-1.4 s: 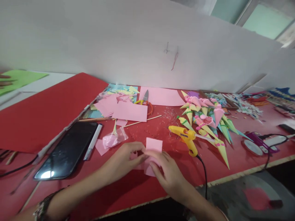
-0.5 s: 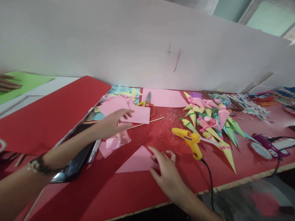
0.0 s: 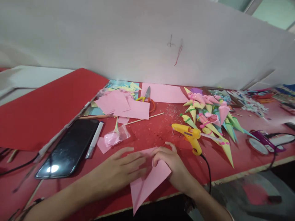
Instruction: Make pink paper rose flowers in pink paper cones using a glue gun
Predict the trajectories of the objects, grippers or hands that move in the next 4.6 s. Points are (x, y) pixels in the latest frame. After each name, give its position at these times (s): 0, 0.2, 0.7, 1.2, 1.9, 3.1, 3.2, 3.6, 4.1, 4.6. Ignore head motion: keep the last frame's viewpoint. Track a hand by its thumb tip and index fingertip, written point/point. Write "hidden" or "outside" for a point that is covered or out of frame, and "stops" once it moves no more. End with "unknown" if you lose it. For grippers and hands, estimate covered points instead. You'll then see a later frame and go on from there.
pink origami paper square: (147, 177) (147, 172) (150, 171) (149, 159) (147, 158) stops
left hand: (136, 173)/(149, 171) (136, 169)/(144, 168) (134, 176)/(150, 168) (137, 164)/(133, 170) (133, 157)/(130, 167) (127, 170)/(145, 153) (126, 170)/(145, 153) (126, 170)/(144, 152) (128, 171)/(144, 152) (127, 172)/(144, 153)
right hand: (160, 164)/(154, 169) (160, 166)/(152, 167) (162, 174)/(157, 177) (159, 160)/(161, 170) (159, 153)/(160, 162) (159, 156)/(157, 156) (159, 155)/(156, 152) (142, 178)/(135, 168) (139, 183)/(136, 169) (144, 188)/(148, 175)

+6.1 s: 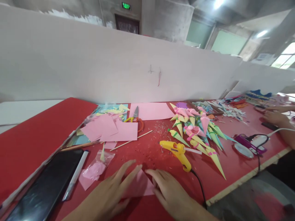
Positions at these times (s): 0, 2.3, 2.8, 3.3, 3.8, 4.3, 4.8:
pink origami paper square: (141, 185) (138, 194) (135, 195) (133, 175) (138, 174) (143, 174) (132, 169)
left hand: (121, 195)/(140, 169) (127, 183)/(122, 197) (122, 186)/(118, 201) (110, 181)/(125, 168) (123, 175)/(135, 167) (137, 198)/(140, 158) unknown
right hand: (158, 186)/(145, 173) (144, 182)/(142, 179) (156, 177)/(157, 185) (147, 189)/(140, 183) (145, 187)/(139, 187) (140, 180)/(146, 190) (150, 171)/(150, 162)

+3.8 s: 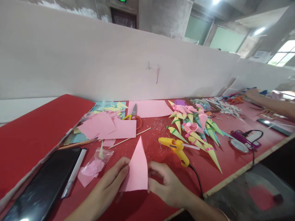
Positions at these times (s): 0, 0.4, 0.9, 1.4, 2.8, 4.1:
pink origami paper square: (137, 170) (141, 170) (131, 166) (132, 163) (133, 157) (138, 163)
left hand: (122, 172)/(134, 164) (136, 193)/(139, 155) unknown
right hand: (144, 183)/(138, 183) (139, 176)/(145, 186) (149, 167)/(148, 159) (149, 167)/(143, 168) (135, 164)/(133, 170) (135, 172)/(134, 166)

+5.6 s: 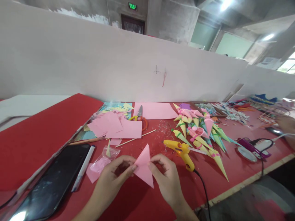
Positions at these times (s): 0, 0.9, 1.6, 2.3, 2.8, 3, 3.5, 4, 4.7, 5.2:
pink origami paper square: (144, 166) (147, 169) (147, 172) (139, 182) (139, 185) (140, 186) (139, 184) (144, 170) (140, 177) (139, 176)
left hand: (136, 165)/(136, 167) (135, 169)/(138, 162) (133, 167)/(137, 172) (137, 170)/(141, 175) (137, 171)/(142, 177) (137, 170)/(142, 176) (141, 173)/(144, 173) (139, 168)/(141, 172) (144, 170)/(136, 183) (145, 172)/(137, 184)
right hand: (149, 164)/(147, 167) (145, 165)/(145, 163) (154, 166)/(152, 161) (144, 172)/(141, 176) (145, 170)/(141, 179) (145, 170)/(142, 176) (145, 168)/(143, 173) (146, 166)/(147, 161) (147, 168)/(144, 178) (145, 171)/(138, 172)

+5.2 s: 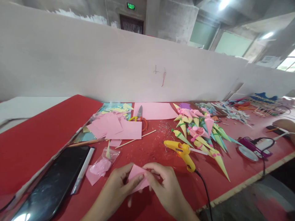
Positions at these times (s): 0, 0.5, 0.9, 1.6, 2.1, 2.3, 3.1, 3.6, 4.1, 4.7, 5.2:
pink origami paper square: (139, 178) (140, 177) (138, 180) (137, 188) (142, 177) (142, 176) (142, 177) (141, 177) (145, 172) (148, 169) (145, 172)
left hand: (145, 173)/(137, 186) (144, 172)/(134, 183) (139, 171)/(128, 185) (138, 170)/(127, 188) (141, 165)/(133, 183) (140, 164)/(134, 181) (143, 170)/(139, 180) (140, 164)/(138, 182) (144, 178)/(146, 174) (142, 173)/(140, 198) (146, 176)/(142, 199)
right hand: (145, 173)/(138, 174) (146, 169)/(142, 180) (145, 171)/(142, 181) (148, 173)/(149, 184) (153, 171)/(147, 156) (151, 187)/(137, 171) (150, 184)/(141, 173) (146, 183)/(141, 175) (151, 168)/(149, 171) (150, 169)/(150, 171) (148, 173)/(149, 166)

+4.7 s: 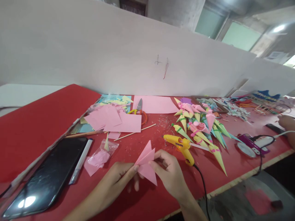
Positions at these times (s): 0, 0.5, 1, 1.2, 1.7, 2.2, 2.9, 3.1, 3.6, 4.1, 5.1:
pink origami paper square: (147, 163) (144, 165) (142, 169) (145, 175) (146, 164) (144, 162) (149, 169) (148, 174) (145, 164) (141, 166) (143, 162)
left hand: (140, 166)/(138, 190) (144, 169)/(140, 190) (142, 164)/(136, 181) (143, 169)/(138, 190) (143, 168)/(138, 199) (143, 170)/(140, 191) (143, 172)/(134, 186) (145, 176)/(136, 188) (143, 169)/(134, 185) (144, 175)/(140, 185) (140, 173)/(127, 196)
right hand: (149, 162)/(149, 165) (147, 166)/(148, 159) (153, 164)/(141, 162) (150, 173)/(138, 175) (146, 171)/(152, 181) (147, 164)/(148, 155) (143, 169)/(146, 175) (145, 166)/(149, 178) (142, 173)/(148, 186) (144, 168)/(150, 188) (146, 165)/(151, 186)

